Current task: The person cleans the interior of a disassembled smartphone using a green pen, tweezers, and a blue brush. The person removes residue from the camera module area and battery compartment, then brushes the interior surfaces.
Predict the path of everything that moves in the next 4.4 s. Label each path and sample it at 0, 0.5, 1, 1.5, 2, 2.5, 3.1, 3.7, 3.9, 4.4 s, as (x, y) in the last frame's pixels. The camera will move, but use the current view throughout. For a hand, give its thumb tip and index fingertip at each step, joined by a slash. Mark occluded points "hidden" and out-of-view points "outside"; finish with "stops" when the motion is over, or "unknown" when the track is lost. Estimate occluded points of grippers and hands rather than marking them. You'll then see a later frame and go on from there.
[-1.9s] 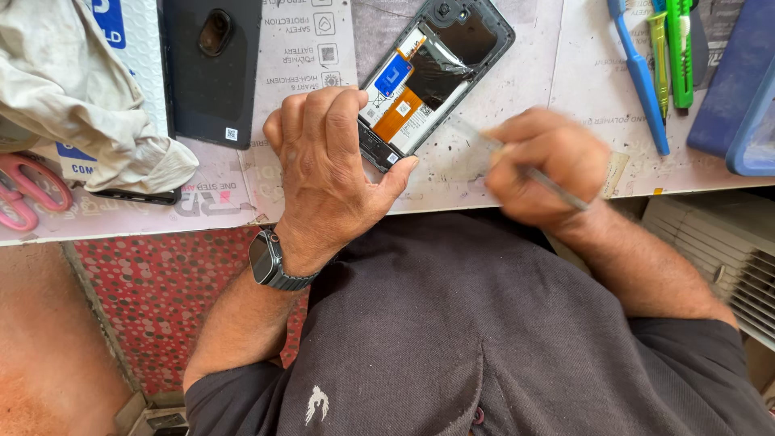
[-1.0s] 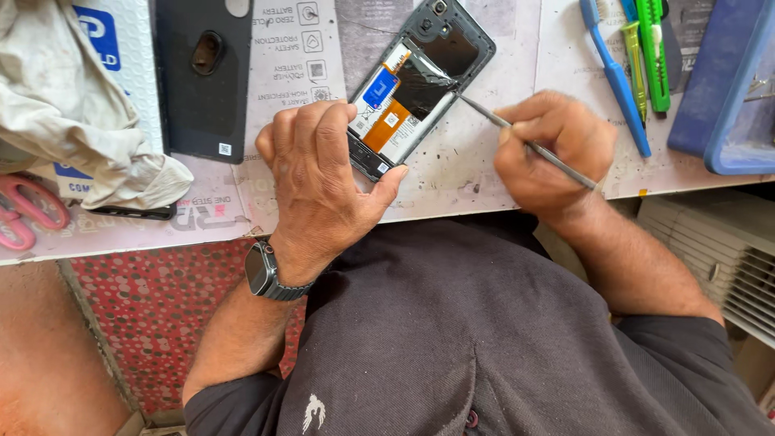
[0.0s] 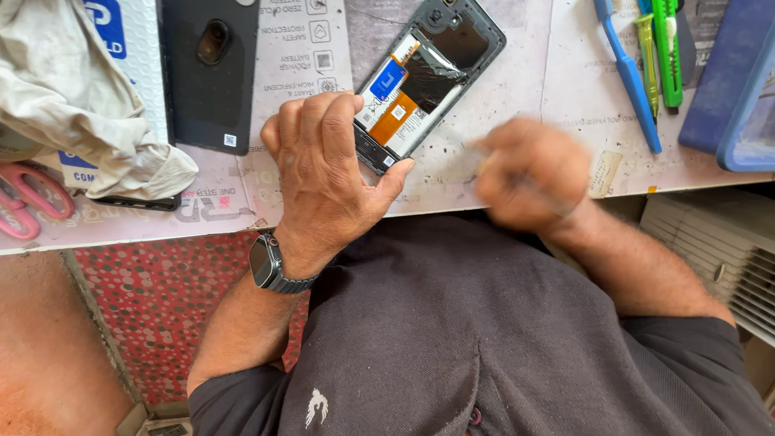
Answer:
opened smartphone with exposed battery: (425, 82) (421, 81) (418, 86) (409, 91) (401, 82) (422, 96) (433, 88) (428, 95) (436, 91) (429, 86)
metal tweezers: (518, 179) (548, 159) (564, 127) (646, 126) (560, 165) (520, 113) (540, 104) (596, 156) (548, 163) (519, 171)
left hand: (413, 167)/(361, 96) (411, 169)/(359, 101) (407, 161)/(354, 96) (397, 159)/(328, 84) (401, 149)/(334, 79) (413, 160)/(354, 83) (418, 164)/(358, 74) (430, 189)/(375, 118) (426, 180)/(374, 114) (422, 166)/(368, 103)
right hand: (500, 142)/(510, 148) (509, 125)/(526, 132) (538, 113)/(558, 115) (622, 116)/(610, 117) (568, 136)/(530, 142) (489, 110)/(492, 98) (513, 108)/(522, 105) (629, 153)/(583, 149) (522, 170)/(529, 152) (470, 166)/(476, 158)

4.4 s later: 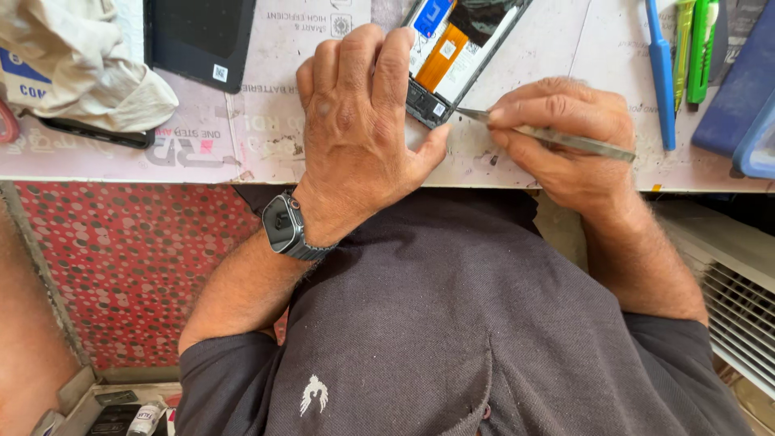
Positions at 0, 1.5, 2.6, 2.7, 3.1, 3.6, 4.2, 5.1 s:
opened smartphone with exposed battery: (464, 31) (467, 26) (471, 24) (475, 24) (472, 24) (478, 19) (482, 23) (476, 26)
metal tweezers: (545, 134) (550, 134) (552, 150) (554, 138) (554, 136) (566, 135) (565, 131) (557, 139)
left hand: (439, 126)/(399, 39) (444, 130)/(404, 33) (450, 128)/(408, 29) (450, 128)/(408, 29) (449, 130)/(407, 31) (451, 130)/(409, 31) (450, 132)/(411, 33) (453, 140)/(409, 35)
right hand: (493, 127)/(502, 117) (501, 121)/(524, 123) (503, 115)/(525, 118) (503, 123)/(520, 125) (504, 118)/(529, 123) (507, 119)/(527, 119) (517, 108)/(544, 110) (504, 124)/(526, 124)

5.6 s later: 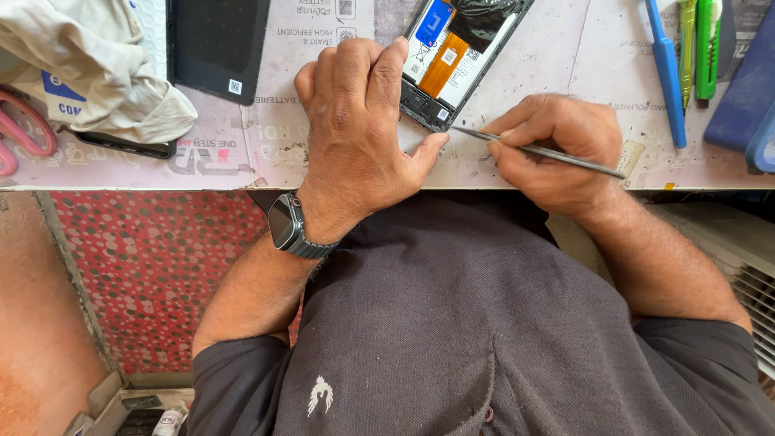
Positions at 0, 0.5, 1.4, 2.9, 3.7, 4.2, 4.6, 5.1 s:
opened smartphone with exposed battery: (466, 35) (463, 32) (462, 31) (466, 30) (451, 28) (448, 20) (509, 21) (529, 83)
metal tweezers: (538, 151) (527, 161) (533, 156) (562, 122) (495, 74) (526, 91) (587, 95) (687, 101)
left hand: (440, 137)/(399, 38) (440, 106)/(400, 37) (436, 105)/(398, 37) (449, 131)/(452, 105) (414, 169)/(403, 164) (375, 156)/(345, 88) (437, 141)/(467, 96) (503, 86)/(560, 71)
right hand: (488, 137)/(512, 136) (488, 141)/(512, 143) (486, 133)/(514, 133) (516, 105)/(545, 100) (454, 94)/(464, 73) (533, 111)/(507, 73) (557, 118)/(578, 83) (683, 110)/(700, 72)

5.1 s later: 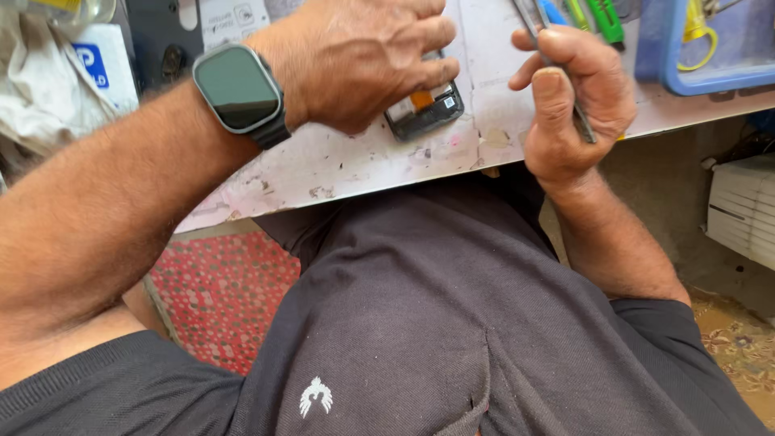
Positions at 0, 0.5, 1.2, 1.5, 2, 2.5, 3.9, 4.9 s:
opened smartphone with exposed battery: (414, 87) (359, 87) (339, 103) (337, 102) (340, 103) (340, 103) (336, 107) (335, 108)
metal tweezers: (552, 63) (511, 71) (494, 53) (506, 53) (503, 54) (507, 51) (481, 121) (486, 135)
left hand: (402, 95)/(444, 70) (387, 142)/(366, 37) (355, 147)/(371, 62) (355, 149)/(366, 62) (357, 143)/(369, 60) (356, 147)/(372, 61) (340, 142)/(360, 64) (342, 135)/(363, 65)
right hand: (549, 72)/(554, 36) (479, 70)/(493, 50) (451, 64)/(463, 48) (472, 59)/(479, 48) (464, 60)/(475, 53) (463, 60)/(477, 47) (440, 114)/(461, 108) (445, 121)/(463, 118)

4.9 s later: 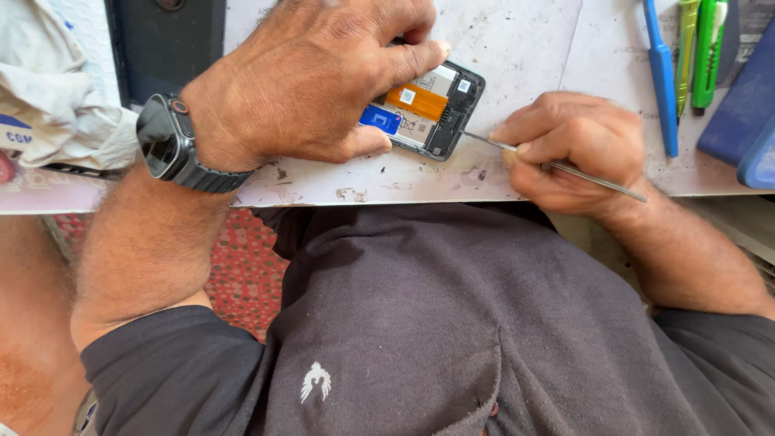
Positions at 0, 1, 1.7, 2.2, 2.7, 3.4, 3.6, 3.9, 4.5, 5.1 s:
metal tweezers: (553, 166) (547, 175) (535, 174) (530, 176) (531, 179) (528, 183) (544, 173) (542, 182) (535, 175) (565, 157)
left hand: (380, 128)/(435, 49) (374, 133)/(432, 46) (410, 146)/(441, 43) (399, 145)/(437, 43) stops
right hand: (504, 137)/(534, 141) (493, 156)/(525, 161) (485, 146)/(502, 154) (482, 148)/(498, 155) (481, 146)/(499, 152) (487, 145)/(505, 152) (491, 137)/(512, 143) (484, 151)/(504, 158) (490, 139)/(512, 143) (494, 131)/(513, 137)

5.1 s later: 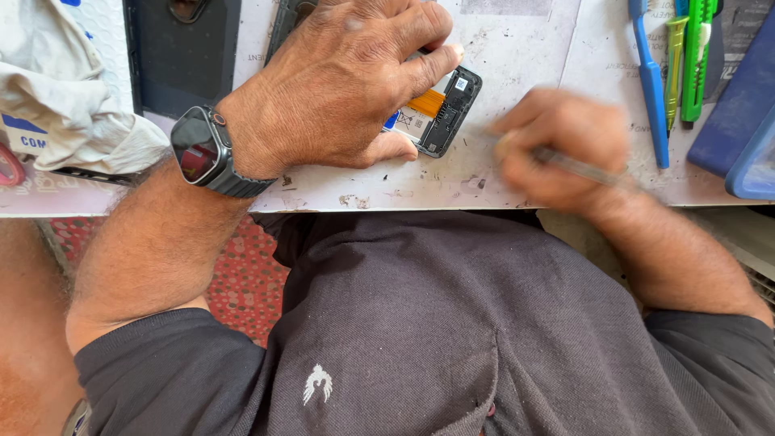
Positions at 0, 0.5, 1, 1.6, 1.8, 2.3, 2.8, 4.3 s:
metal tweezers: (567, 162) (564, 143) (555, 155) (578, 129) (577, 126) (581, 115) (587, 114) (563, 39)
blue toothbrush: (650, 75) (650, 75) (650, 75) (650, 75) (650, 75) (650, 75) (650, 75) (648, 33)
right hand: (498, 137)/(517, 143) (501, 126)/(522, 132) (509, 117)/(531, 125) (517, 105)/(540, 107) (524, 93)/(547, 97) (521, 91)/(548, 90) (532, 93)/(555, 90) (652, 36)/(678, 22)

